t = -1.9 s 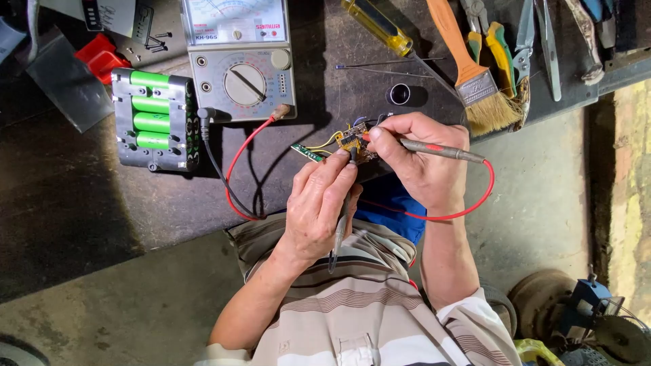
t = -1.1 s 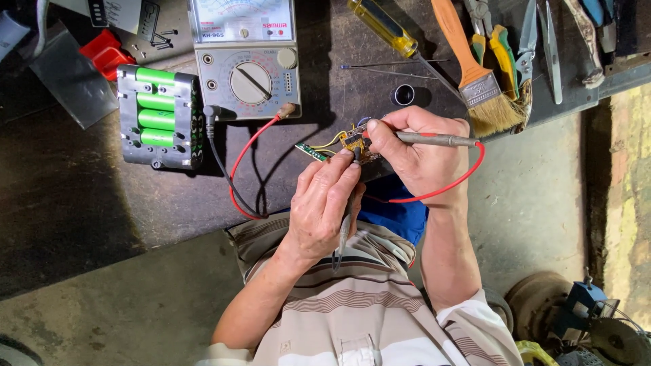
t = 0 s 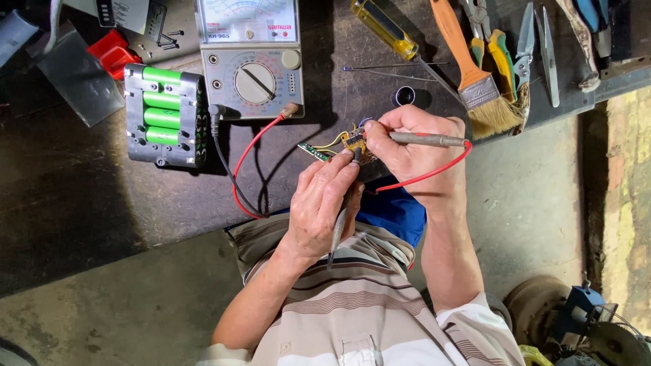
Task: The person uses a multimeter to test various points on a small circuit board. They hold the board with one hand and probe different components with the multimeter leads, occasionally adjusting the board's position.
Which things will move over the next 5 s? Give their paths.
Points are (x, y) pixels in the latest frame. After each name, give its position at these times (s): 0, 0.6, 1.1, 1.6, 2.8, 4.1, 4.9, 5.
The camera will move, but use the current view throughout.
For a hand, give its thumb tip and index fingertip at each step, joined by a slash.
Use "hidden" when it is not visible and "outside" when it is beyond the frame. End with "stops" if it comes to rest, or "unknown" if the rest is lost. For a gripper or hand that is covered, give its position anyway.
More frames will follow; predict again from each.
multimeter probe with red lead: (416, 138) (430, 147) (432, 146) (427, 144) (416, 136) stops
multimeter probe with black lead: (342, 209) (319, 176) (315, 170) (314, 168) (313, 169) (311, 166) (334, 205) (335, 205)
left hand: (362, 186)/(358, 166) (340, 164)/(340, 145) (337, 157)/(340, 143) (337, 153)/(340, 143) (340, 153)/(342, 140) (337, 151)/(340, 141) (356, 180)/(353, 162) (356, 180)/(353, 162)
right hand: (369, 120)/(381, 133) (380, 127)/(385, 137) (382, 126)/(385, 137) (379, 126)/(385, 137) (377, 122)/(381, 138) stops

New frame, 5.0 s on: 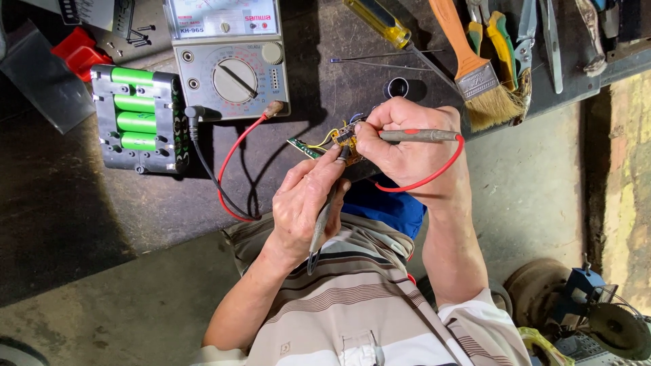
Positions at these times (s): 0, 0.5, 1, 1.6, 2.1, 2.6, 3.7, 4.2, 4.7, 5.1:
small yellow circuit board with wires: (348, 141) (347, 141) (345, 142) (351, 140) (356, 132) stops
multimeter probe with red lead: (408, 135) (407, 134) (408, 136) (392, 188) (394, 191) stops
multimeter probe with black lead: (325, 208) (326, 207) (325, 208) (318, 219) (317, 195) (316, 193) (317, 189) (321, 188) (319, 182) (322, 181)
left hand: (347, 182)/(343, 163) (347, 180)/(344, 162) (347, 180)/(341, 162) (338, 201)/(342, 178) (335, 180)/(334, 159) (336, 176)/(334, 158) (338, 173)/(336, 154) (342, 170)/(341, 154) (341, 163)/(341, 147) (343, 160)/(343, 147)
right hand: (365, 119)/(374, 135) (366, 119)/(374, 136) (366, 119)/(375, 136) (360, 159)/(374, 153) (356, 153)/(366, 156) (358, 153)/(365, 160) (360, 151)/(364, 159) (358, 155)/(365, 159) (356, 156)/(366, 160) (360, 150)/(367, 159)

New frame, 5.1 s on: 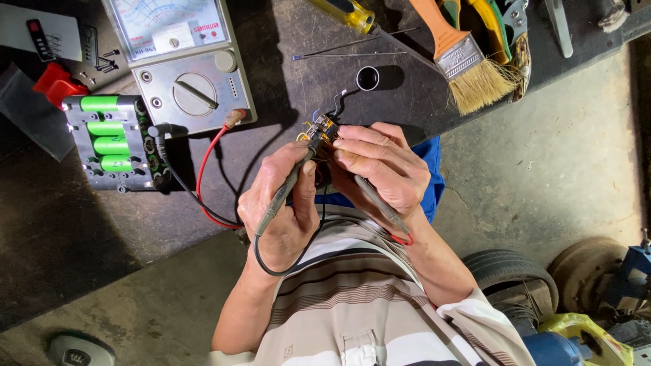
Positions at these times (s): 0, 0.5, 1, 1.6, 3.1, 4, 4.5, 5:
multimeter probe with black lead: (285, 188) (285, 189) (284, 220) (282, 209) (278, 204) (271, 195) (270, 193) (265, 188)
left hand: (306, 165)/(305, 151) (309, 162)/(308, 151) (305, 203)/(302, 183) (301, 188)/(298, 171) (300, 179)/(297, 163) (289, 178)/(290, 159) (290, 174)/(291, 157) (285, 169)/(288, 154)

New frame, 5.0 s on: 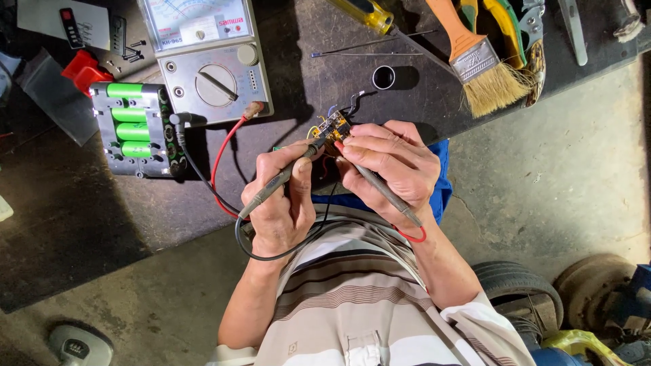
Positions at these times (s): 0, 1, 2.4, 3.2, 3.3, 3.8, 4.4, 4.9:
multimeter probe with black lead: (279, 179) (277, 179) (276, 179) (278, 179) (279, 178) (274, 197) (279, 195) (279, 193)
left hand: (300, 161)/(303, 147) (300, 161)/(301, 147) (298, 159)/(300, 147) (299, 160)/(302, 146) (298, 160)/(302, 147) (289, 185)/(291, 168) (299, 179)/(298, 162) (299, 176)/(299, 161)

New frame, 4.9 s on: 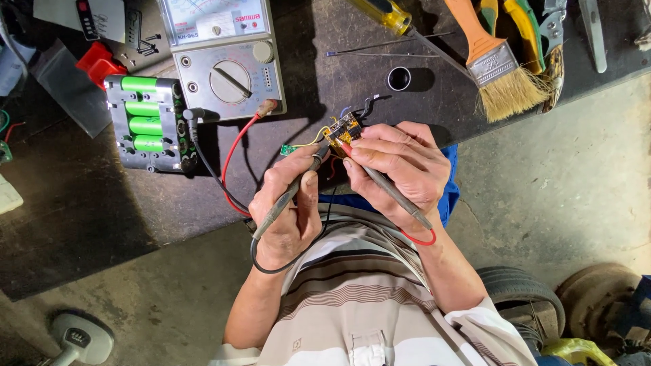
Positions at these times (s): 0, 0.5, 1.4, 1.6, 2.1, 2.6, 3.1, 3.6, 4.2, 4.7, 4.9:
small yellow circuit board with wires: (344, 133) (343, 132) (343, 132) (344, 131) (343, 130) (343, 129) (341, 131) (337, 138) (333, 139) stops
multimeter probe with red lead: (386, 184) (385, 184) (385, 185) (386, 184) (385, 184) (385, 184) (387, 183) (412, 173) (405, 156) (399, 147) (396, 147)
multimeter probe with black lead: (290, 192) (281, 186) (271, 168) (274, 169) (268, 164) (270, 163) (275, 174) (315, 215) (326, 216) (322, 219) (320, 219)
left hand: (310, 176)/(310, 161) (302, 172)/(305, 155) (297, 152)/(304, 146) (295, 151)/(302, 145) (295, 147)/(301, 143) (297, 147)/(302, 144) (300, 153)/(303, 146) (331, 180)/(330, 172) (337, 182)/(331, 174) (333, 183)/(324, 178) (333, 183)/(324, 176)
right hand: (346, 153)/(350, 158) (345, 154)/(350, 157) (345, 152)/(349, 157) (348, 151)/(350, 156) (346, 151)/(347, 156) (347, 148)/(347, 156) (348, 153)/(350, 155) (354, 150)/(368, 146) (348, 144)/(356, 137) (341, 139)/(345, 132) (338, 139)/(344, 133)

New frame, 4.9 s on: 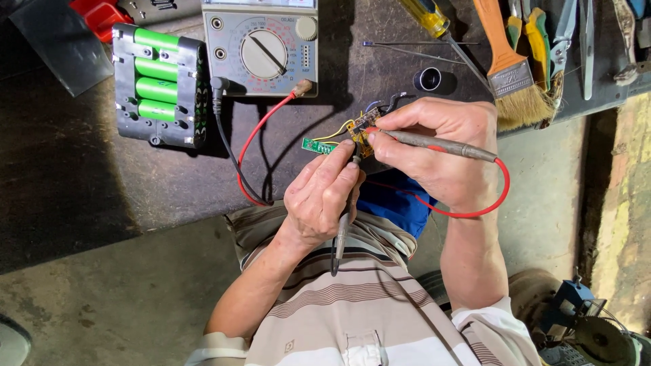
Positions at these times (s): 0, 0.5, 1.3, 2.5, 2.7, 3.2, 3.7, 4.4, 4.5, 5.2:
multimeter probe with red lead: (431, 143) (426, 138) (415, 115) (410, 109) (408, 109) (409, 109) (410, 108) (487, 148) (484, 151) (410, 167)
multimeter probe with black lead: (345, 210) (346, 210) (348, 207) (344, 207) (343, 207) (345, 206) (346, 205) (330, 215) (318, 218) (338, 195)
left hand: (360, 175)/(353, 166) (360, 172)/(352, 166) (359, 172)/(351, 166) (362, 173)/(354, 165) (362, 171)/(354, 162) (363, 167)/(355, 161) (363, 167)/(354, 161) (351, 184)/(345, 176) (332, 193)/(336, 189) (345, 171)/(355, 174)
right hand: (371, 130)/(379, 125) (367, 128)/(373, 124) (366, 122)/(368, 118) (364, 120)/(368, 123) (363, 120)/(367, 123) (363, 119)/(369, 122) (363, 119)/(367, 122) (451, 120)/(439, 105) (463, 130)/(448, 113) (363, 155)/(384, 145)

